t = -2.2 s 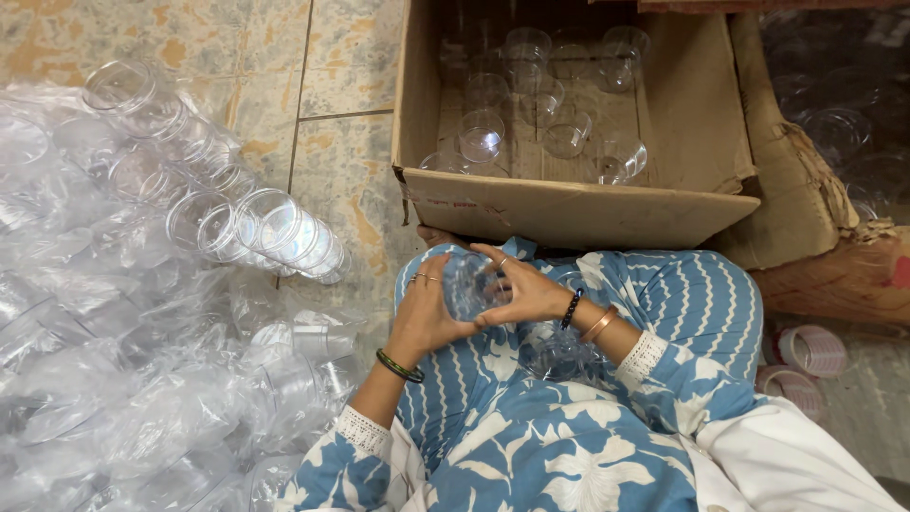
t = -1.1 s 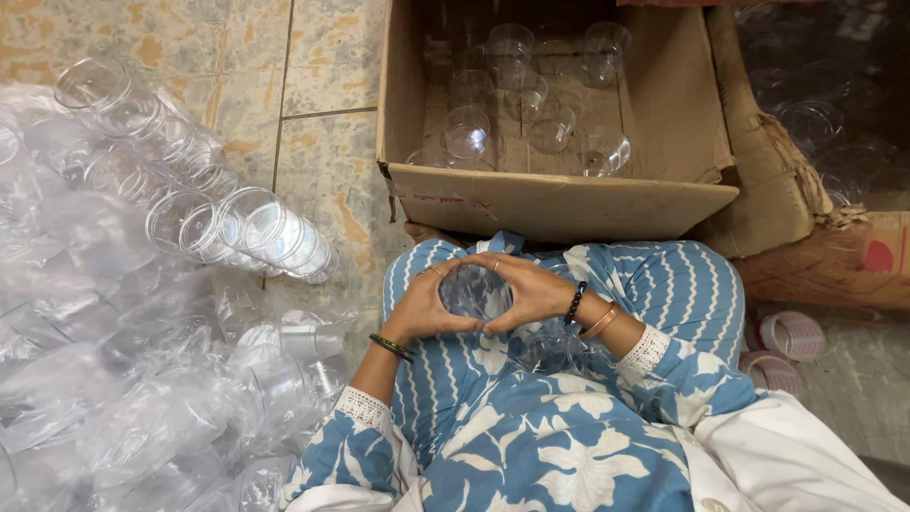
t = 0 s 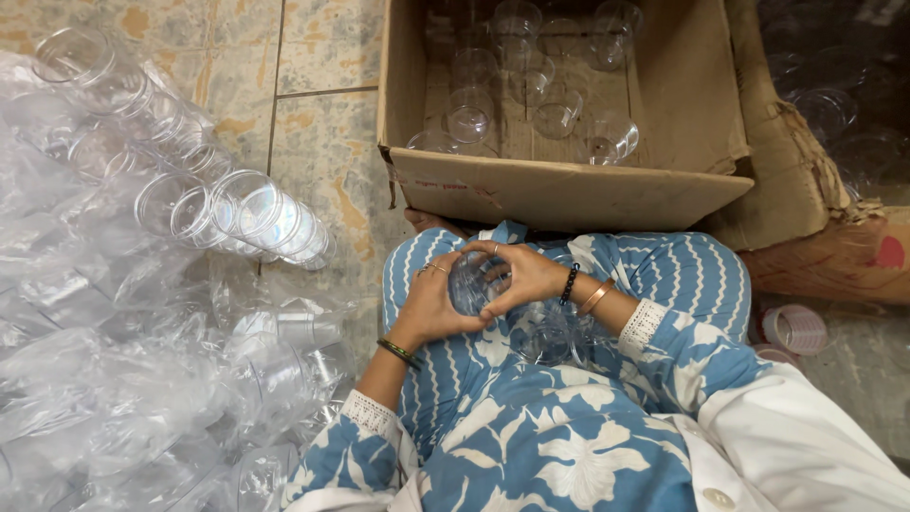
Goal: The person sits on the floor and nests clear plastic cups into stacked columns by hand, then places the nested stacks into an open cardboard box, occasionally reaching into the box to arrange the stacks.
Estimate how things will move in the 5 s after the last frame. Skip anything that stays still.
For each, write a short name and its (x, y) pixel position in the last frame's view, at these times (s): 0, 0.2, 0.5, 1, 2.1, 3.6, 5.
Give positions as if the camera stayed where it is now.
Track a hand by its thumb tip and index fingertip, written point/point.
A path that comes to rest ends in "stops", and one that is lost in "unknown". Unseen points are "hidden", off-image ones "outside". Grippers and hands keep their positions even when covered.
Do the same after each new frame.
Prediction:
clear plastic cup: (478, 283) (476, 279) (472, 268) (493, 284) (816, 357) hidden (847, 358)
clear plastic cup: hidden hidden hidden hidden hidden (483, 169) (471, 266)
left hand: (486, 323)/(461, 252) (485, 317)/(461, 246) (482, 297)/(463, 230) (472, 274)/(460, 247) (492, 272)/(481, 254) (462, 161)/(443, 157) (406, 244)/(456, 232)
right hand: (490, 315)/(465, 249) (486, 313)/(464, 244) (472, 292)/(473, 223) (490, 326)/(501, 261) (775, 346)/(824, 361) (591, 164)/(580, 156) (572, 317)/(575, 266)

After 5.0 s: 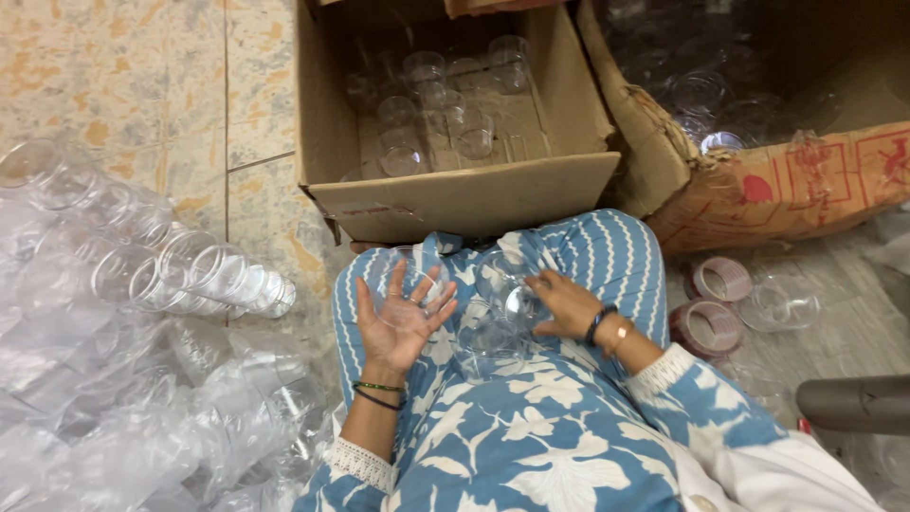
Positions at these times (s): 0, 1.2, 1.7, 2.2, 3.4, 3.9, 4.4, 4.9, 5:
clear plastic cup: (405, 284) (480, 298) (510, 301) (811, 286) (806, 294) stops
clear plastic cup: hidden hidden hidden hidden (424, 285) (454, 287) (484, 316) (500, 339) (500, 342)
left hand: (357, 281)/(405, 262) (450, 283)/(471, 258) (454, 287)/(477, 261) (463, 345)/(429, 299) (423, 320)/(414, 299) (461, 314)/(425, 307) (494, 367)/(433, 274) (494, 383)/(482, 292) (503, 384)/(483, 299)
right hand: (535, 321)/(526, 273) (509, 347)/(506, 256) (510, 348)/(508, 254) (767, 283)/(843, 272) (622, 272)/(621, 249) (580, 290)/(610, 234) (491, 353)/(484, 276) (521, 387)/(493, 301) (521, 387)/(496, 301)

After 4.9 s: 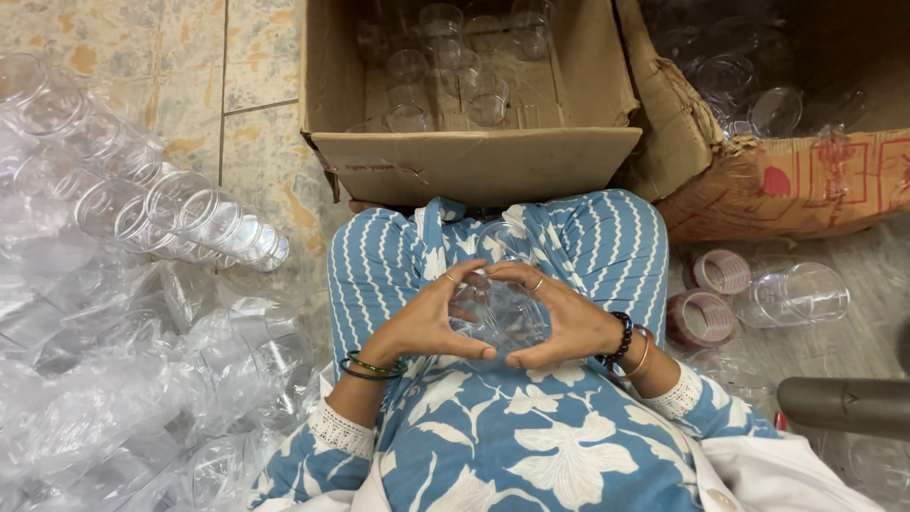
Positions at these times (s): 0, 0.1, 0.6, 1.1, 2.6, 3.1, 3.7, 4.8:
clear plastic cup: (498, 313) (498, 315) (505, 320) (505, 316) (437, 275) (420, 278) (612, 240) (846, 274)
left hand: (488, 356)/(483, 263) (498, 357)/(484, 271) (507, 372)/(486, 280) (515, 372)/(486, 276) (446, 322)/(407, 245) (431, 318)/(395, 250) (501, 303)/(468, 237) (442, 263)/(423, 232)
right hand: (514, 362)/(494, 274) (515, 362)/(497, 274) (518, 363)/(506, 281) (495, 358)/(497, 281) (435, 297)/(423, 241) (413, 297)/(406, 251) (598, 260)/(637, 214) (528, 279)/(541, 258)

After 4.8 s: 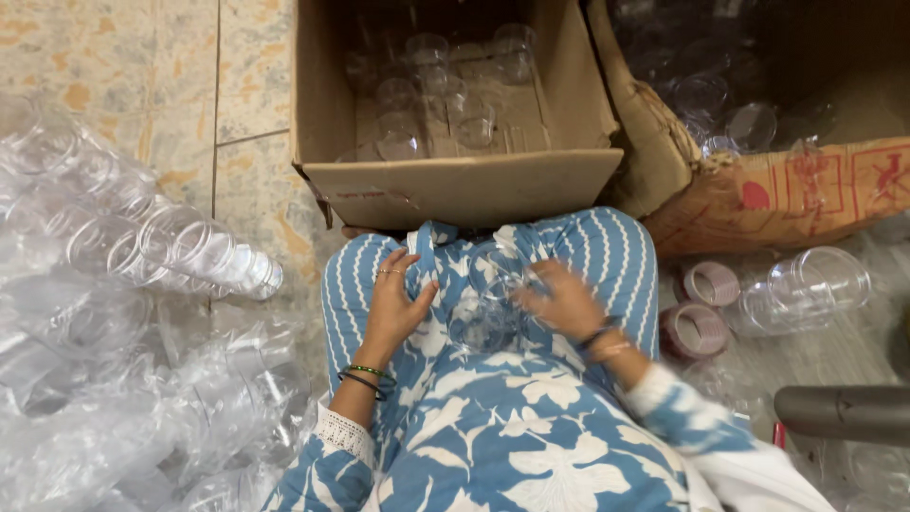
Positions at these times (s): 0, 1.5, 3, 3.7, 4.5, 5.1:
clear plastic cup: (513, 53) (513, 53) (513, 53) (547, 83) (594, 225) hidden
left hand: (434, 284)/(415, 254) (381, 99)/(361, 84) (389, 89)/(369, 82) (393, 86)/(374, 81) (388, 61)/(371, 61) (389, 61)/(372, 57)
right hand: (521, 297)/(533, 275) (481, 140)/(483, 142) (473, 156)/(482, 139) (526, 118)/(539, 99) (629, 261)/(633, 230) (410, 115)/(421, 115)

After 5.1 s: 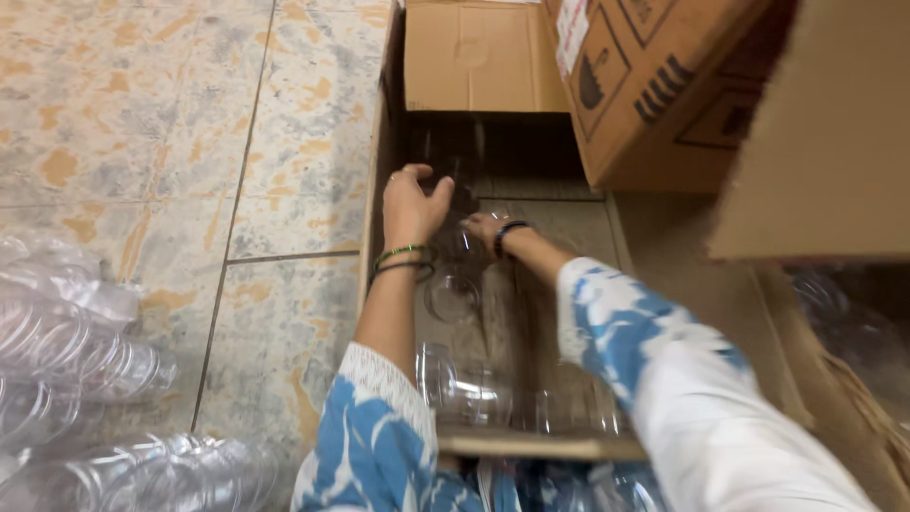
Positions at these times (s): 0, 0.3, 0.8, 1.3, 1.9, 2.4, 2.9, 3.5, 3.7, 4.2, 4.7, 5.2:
clear plastic cup: (458, 239) (457, 249) (608, 355) (596, 501) (596, 501) (596, 501) (596, 501) hidden hidden hidden hidden hidden
clear plastic cup: hidden hidden hidden hidden (611, 404) (611, 379) (727, 416) (465, 503) (470, 498) (437, 234) (421, 233) hidden
left hand: (447, 179)/(425, 169) (443, 195)/(421, 184) (459, 208)/(438, 197) (470, 217)/(448, 204) (470, 223)/(447, 206) (469, 215)/(448, 201) (444, 250)/(432, 225) outside/(433, 430) outside/(443, 429) (451, 249)/(391, 192) (447, 241)/(399, 202) (391, 277)/(391, 263)
right hand: (450, 225)/(459, 220) (452, 270)/(454, 245) (632, 341)/(616, 320) (636, 413)/(625, 378) (599, 349)/(602, 320) (607, 364)/(600, 345) outside/(729, 488) outside outside (702, 447)/(721, 404) (666, 210)/(674, 212) (629, 220)/(635, 221)

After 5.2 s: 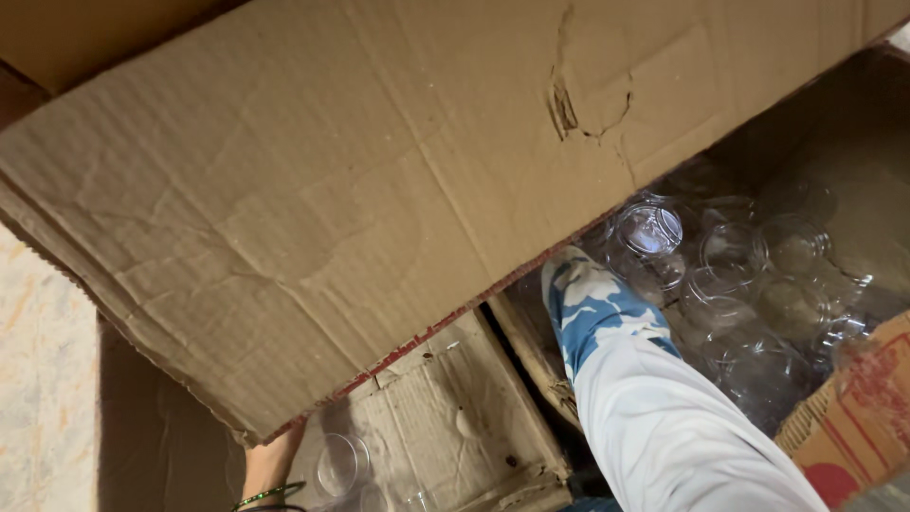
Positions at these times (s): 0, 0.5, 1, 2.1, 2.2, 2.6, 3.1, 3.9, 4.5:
clear plastic cup: hidden hidden hidden (327, 298) (288, 313) outside outside outside outside
left hand: (304, 413)/(299, 400) (332, 399)/(323, 398) (352, 379)/(322, 362) (364, 302)/(293, 285) (332, 308)/(245, 291) outside outside outside outside
right hand: (498, 223)/(509, 216) (499, 219)/(510, 212) (505, 221)/(515, 214) outside outside/(597, 509) outside outside outside outside

